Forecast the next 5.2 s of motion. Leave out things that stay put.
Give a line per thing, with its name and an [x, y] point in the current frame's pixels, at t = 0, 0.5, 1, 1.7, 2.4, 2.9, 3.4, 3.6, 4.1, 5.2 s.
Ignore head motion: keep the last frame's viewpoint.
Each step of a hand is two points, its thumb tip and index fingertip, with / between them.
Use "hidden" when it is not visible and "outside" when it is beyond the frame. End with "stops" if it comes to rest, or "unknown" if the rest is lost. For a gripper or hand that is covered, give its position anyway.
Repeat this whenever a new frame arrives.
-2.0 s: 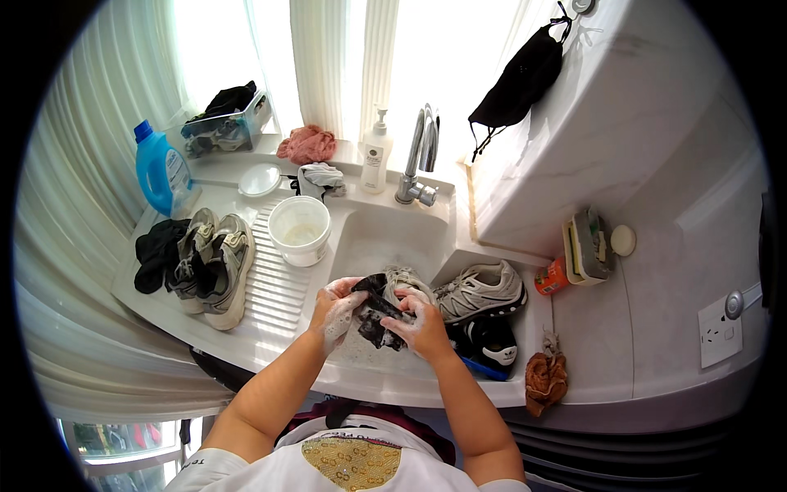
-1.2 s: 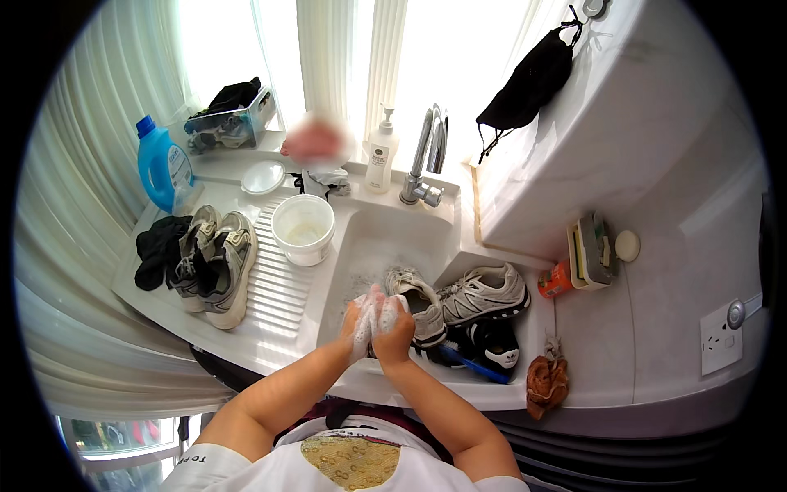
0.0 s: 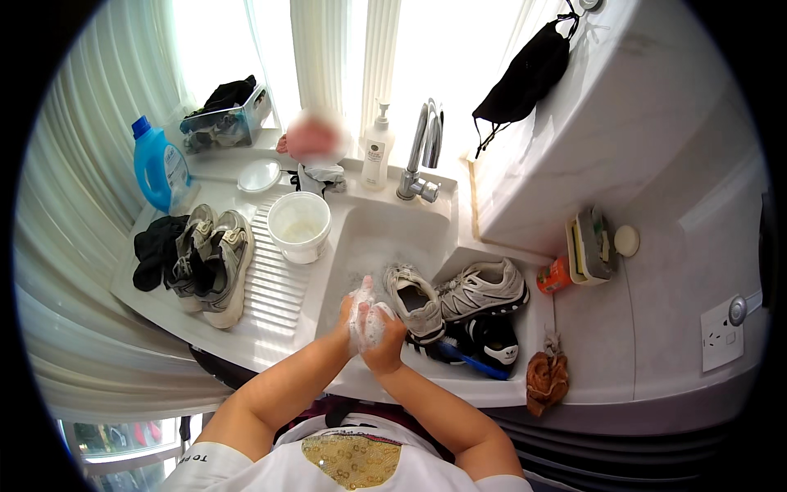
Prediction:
dark soapy sock: [368, 322] [381, 331] [384, 330] [377, 324] [383, 311] [373, 295] [401, 312] [389, 309] [387, 330] [370, 320]
left hand: [369, 281]/[382, 297] [379, 279]/[392, 299] [380, 281]/[389, 302] [375, 277]/[387, 295] [349, 253]/[377, 267] [341, 236]/[347, 261] [390, 302]/[391, 281] [382, 284]/[392, 285] [386, 288]/[393, 306] [382, 283]/[391, 299]
right hand: [370, 304]/[373, 309] [387, 291]/[386, 303] [390, 288]/[387, 299] [381, 294]/[384, 308] [437, 278]/[425, 295] [391, 318]/[404, 301] [413, 304]/[411, 295] [395, 312]/[407, 311] [387, 301]/[391, 304] [375, 303]/[380, 312]

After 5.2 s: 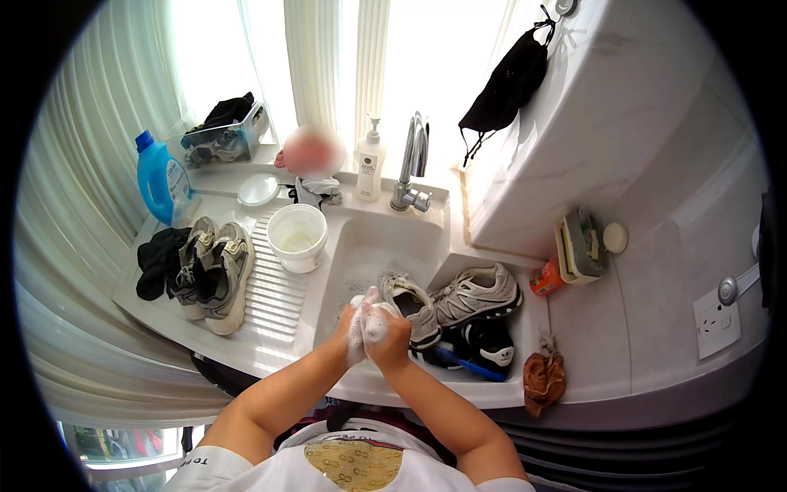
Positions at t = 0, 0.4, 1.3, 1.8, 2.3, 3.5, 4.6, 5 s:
dark soapy sock: [365, 325] [380, 333] [376, 312] [368, 320] [381, 339] [380, 341] [366, 316] [382, 319]
left hand: [377, 289]/[385, 304] [374, 289]/[389, 306] [359, 273]/[369, 292] [371, 291]/[389, 303] [379, 297]/[390, 312] [386, 308]/[389, 317] [355, 282]/[363, 288] [357, 277]/[362, 294]
right hand: [370, 308]/[375, 316] [384, 295]/[388, 307] [405, 312]/[410, 305] [367, 312]/[372, 315] [383, 301]/[387, 309] [377, 309]/[383, 304] [399, 341]/[396, 337] [405, 324]/[412, 311]

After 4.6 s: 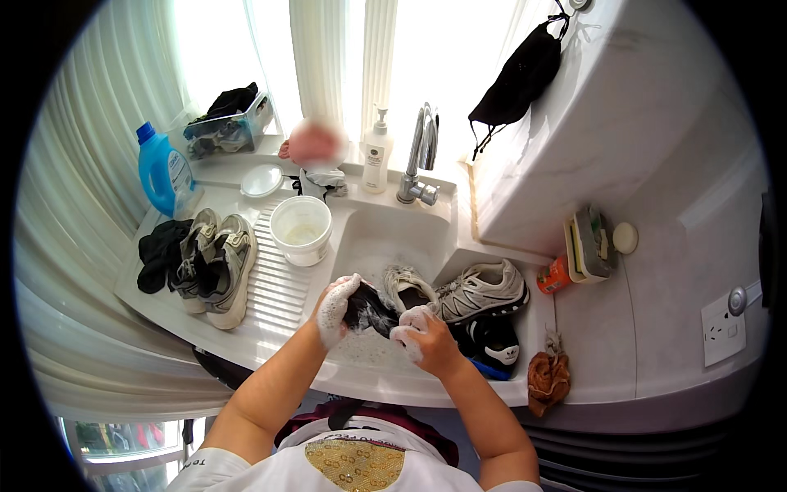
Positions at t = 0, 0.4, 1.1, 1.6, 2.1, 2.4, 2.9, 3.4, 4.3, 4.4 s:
dark soapy sock: [370, 311] [386, 314] [373, 327] [380, 334] [392, 309] [397, 304] [391, 304] [370, 313] [361, 289] [361, 289]
left hand: [359, 277]/[367, 283] [361, 271]/[366, 289] [375, 291]/[391, 303] [378, 300]/[391, 307] [365, 265]/[381, 284] [364, 277]/[369, 289] [378, 276]/[386, 290] [369, 285]/[376, 297] [356, 297]/[362, 305] [356, 300]/[365, 308]
right hand: [403, 337]/[400, 333] [409, 320]/[416, 307] [373, 311]/[381, 314] [377, 307]/[384, 310] [440, 265]/[433, 286] [435, 294]/[442, 271] [400, 288]/[410, 273] [357, 323]/[362, 314] [365, 347]/[364, 339] [363, 345]/[363, 338]

